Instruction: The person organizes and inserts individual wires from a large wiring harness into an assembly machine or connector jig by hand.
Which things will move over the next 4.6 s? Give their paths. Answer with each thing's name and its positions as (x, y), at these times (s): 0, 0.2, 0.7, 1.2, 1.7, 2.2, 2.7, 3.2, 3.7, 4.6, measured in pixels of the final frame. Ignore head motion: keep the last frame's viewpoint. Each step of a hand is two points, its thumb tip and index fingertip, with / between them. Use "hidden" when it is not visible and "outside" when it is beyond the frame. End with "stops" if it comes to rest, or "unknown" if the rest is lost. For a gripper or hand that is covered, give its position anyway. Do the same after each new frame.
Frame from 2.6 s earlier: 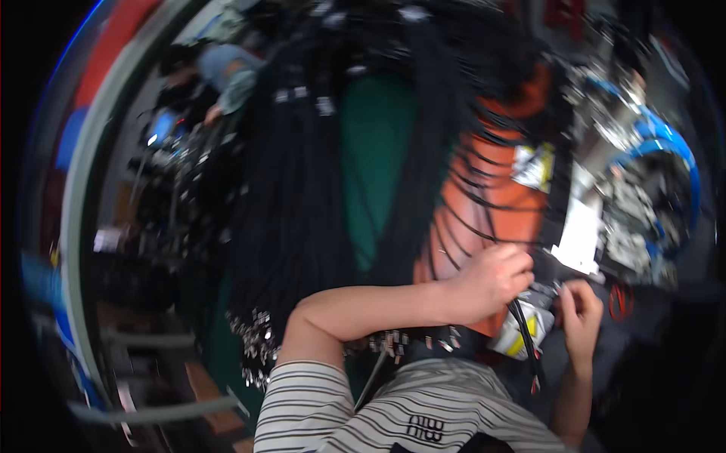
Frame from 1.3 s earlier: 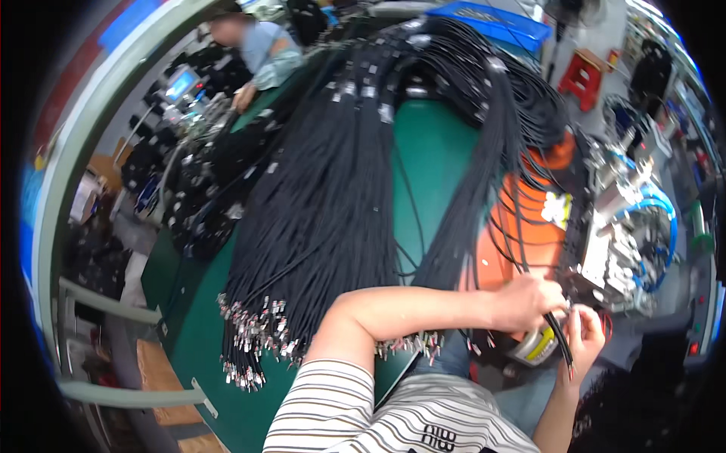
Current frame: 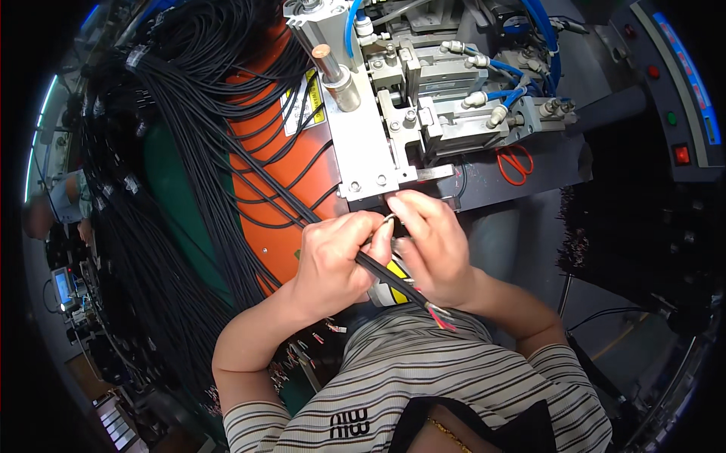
black cable with colored wire ends: (379, 223) (391, 223) (394, 223) (397, 205) (391, 207) (397, 203) (325, 181) (325, 181) hidden hidden
black cable with colored wire ends: hidden hidden hidden hidden hidden hidden hidden (396, 220) (291, 352) (306, 355)
left hand: (388, 230)/(382, 230) (392, 231)/(389, 231) (389, 236)/(388, 242) (379, 235)/(394, 204) (375, 247)/(396, 207) (386, 240)/(401, 205) (351, 225)/(357, 203) (364, 240)/(370, 220) (296, 363)/(291, 352) (306, 369)/(304, 356)
right hand: (400, 236)/(393, 203) (419, 212)/(393, 208) (412, 224)/(395, 216) (419, 207)/(426, 206) (417, 208)/(420, 205) (418, 200)/(421, 197) (427, 207)/(427, 196) (406, 237)/(396, 204) (300, 347)/(291, 339) (310, 341)/(304, 349)

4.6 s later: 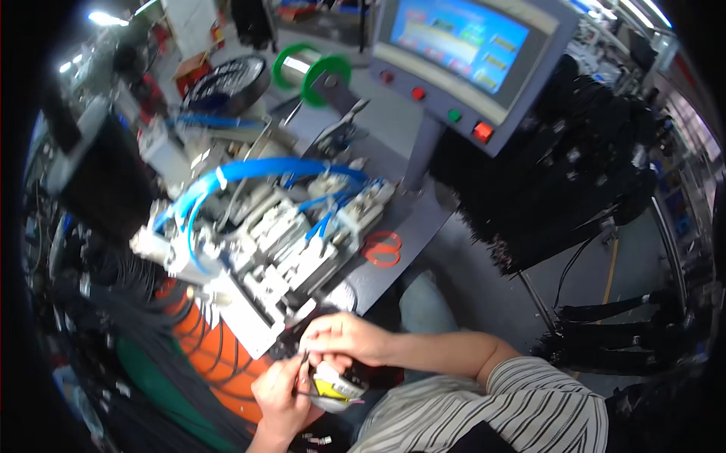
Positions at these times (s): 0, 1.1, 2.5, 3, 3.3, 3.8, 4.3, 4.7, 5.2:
black cable with colored wire ends: (305, 356) (374, 254) (379, 232) (381, 231) (382, 230) (383, 230) (314, 240) stops
black cable with colored wire ends: hidden hidden hidden hidden hidden hidden (338, 285) (363, 261) (386, 262)
black cable with colored wire ends: hidden hidden hidden hidden hidden hidden (363, 302) (350, 312) (394, 308)
left hand: (306, 369)/(304, 357) (376, 258)/(372, 254) (368, 274)/(383, 235) (377, 266)/(388, 233) (374, 273)/(387, 235) (367, 271)/(382, 234) (346, 268)/(339, 232) (358, 272)/(358, 256) (371, 277)/(382, 250)
right hand: (309, 341)/(303, 349) (395, 261)/(381, 229) (403, 237)/(405, 234) (405, 233)/(406, 229) (400, 232)/(399, 222) (397, 228)/(403, 226) (378, 281)/(373, 250) (377, 260)/(374, 249) (388, 250)/(387, 245)

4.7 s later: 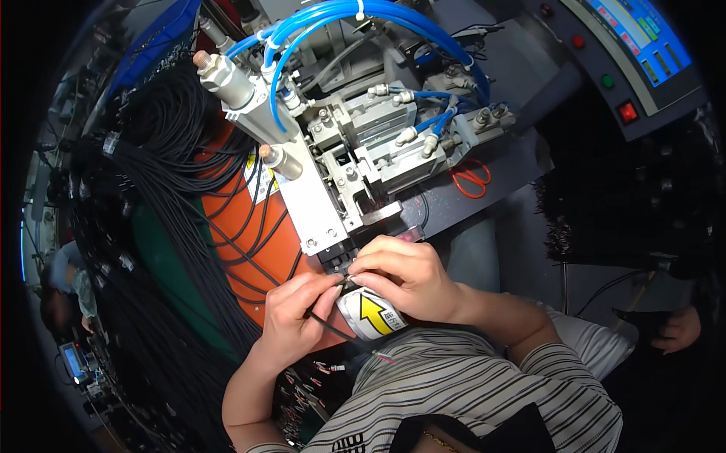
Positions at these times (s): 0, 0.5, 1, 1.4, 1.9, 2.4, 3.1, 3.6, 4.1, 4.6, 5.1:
black cable with colored wire ends: (343, 282) (365, 281) (355, 282) (357, 272) (351, 269) (354, 271) (368, 268) (334, 272) (365, 269) (360, 260) (368, 253)
black cable with colored wire ends: (335, 330) (375, 323) (373, 325) (374, 314) (364, 316) (364, 317) (370, 316) (342, 322) (358, 310) (371, 325) (376, 317)
left hand: (339, 293)/(338, 277) (352, 296)/(359, 270) (353, 293)/(356, 275) (356, 279)/(358, 272) (351, 278)/(348, 279) (356, 276)/(352, 280) (366, 278)/(359, 275) (343, 276)/(344, 276) (363, 282)/(364, 278) (353, 291)/(354, 260) (348, 287)/(362, 255)
right hand: (355, 280)/(351, 269) (365, 270)/(364, 265) (356, 274)/(355, 267) (360, 278)/(360, 266) (361, 267)/(346, 259) (364, 266)/(355, 263) (380, 260)/(362, 263) (355, 273)/(344, 271) (377, 269)/(364, 265) (373, 264)/(380, 261) (380, 254)/(382, 253)

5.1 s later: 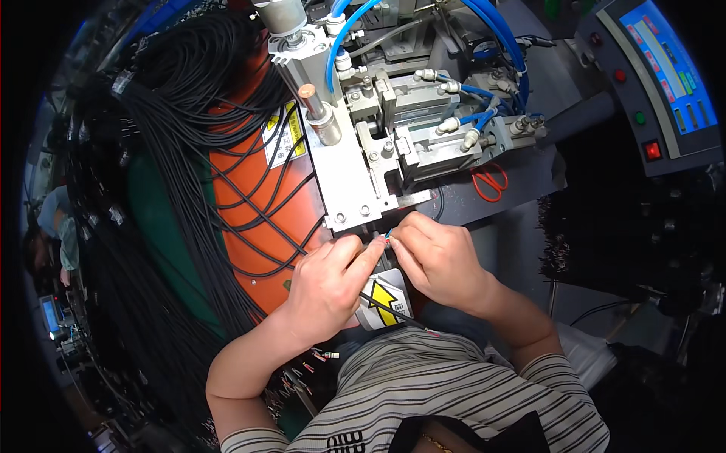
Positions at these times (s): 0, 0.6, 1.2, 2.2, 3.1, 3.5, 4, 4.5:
black cable with colored wire ends: (381, 239) (380, 236) (380, 238) (293, 232) (293, 232) (293, 232) hidden hidden
black cable with colored wire ends: (383, 307) (393, 307) (390, 306) (308, 272) (378, 254) (387, 260) (369, 256) (381, 254)
left hand: (356, 271)/(378, 240) (363, 275)/(379, 237) (365, 274)/(380, 240) (313, 249)/(301, 255) (367, 267)/(372, 250) (364, 279)/(376, 252) (374, 266)/(369, 266) (375, 271)/(375, 268)
right hand: (396, 242)/(398, 240) (395, 243)/(397, 237) (398, 234)/(396, 225) (382, 283)/(369, 258) (398, 238)/(379, 241) (403, 242)/(388, 246) (387, 273)/(377, 242) (395, 252)/(380, 248)

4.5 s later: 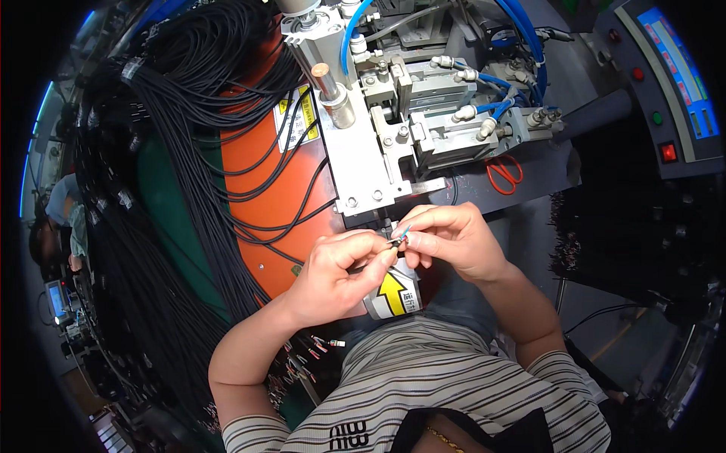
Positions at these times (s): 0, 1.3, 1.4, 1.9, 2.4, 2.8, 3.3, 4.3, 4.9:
black cable with colored wire ends: (392, 242) (389, 225) (389, 226) (392, 225) (389, 236) (390, 238) (393, 225) stops
left hand: (386, 259)/(387, 256) (365, 251)/(381, 228) (366, 250)/(381, 227) (370, 259)/(388, 229) (382, 250)/(379, 242) (384, 252)/(379, 247) (367, 255)/(382, 225) (378, 263)/(392, 229) (361, 265)/(379, 233)
right hand: (408, 240)/(392, 236) (407, 230)/(409, 227) (408, 229)/(409, 224) (409, 230)/(409, 228) (399, 247)/(396, 241) (402, 241)/(403, 235) (407, 230)/(412, 228) (405, 227)/(406, 219) (407, 225)/(411, 225)

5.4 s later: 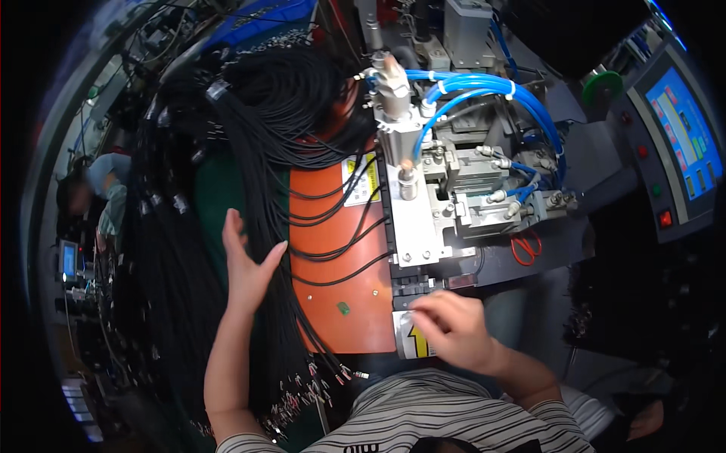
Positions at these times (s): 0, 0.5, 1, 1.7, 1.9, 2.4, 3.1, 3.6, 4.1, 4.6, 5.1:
bundle of black cables: (264, 221) (272, 245) (272, 227) (278, 195) (289, 205) (282, 232) (283, 213) (300, 224) (314, 208) (295, 212) (302, 218)
left hand: (283, 246)/(233, 209) (276, 184)/(284, 185) (264, 160)/(275, 173) (275, 101)/(240, 110) (281, 94)/(246, 104) (271, 104)/(232, 112) (394, 310)/(407, 282) (391, 303)/(398, 283) (409, 321)/(424, 292) (416, 314)/(417, 296) (417, 320)/(420, 294)
right hand: (415, 313)/(414, 306) (298, 331)/(295, 289) (264, 279)/(281, 244) (277, 246)/(274, 260) (297, 256)/(325, 252) (384, 335)/(374, 341) (463, 288)/(439, 280) (414, 288)/(415, 285) (436, 281)/(441, 293) (430, 288)/(442, 300) (450, 286)/(430, 286)

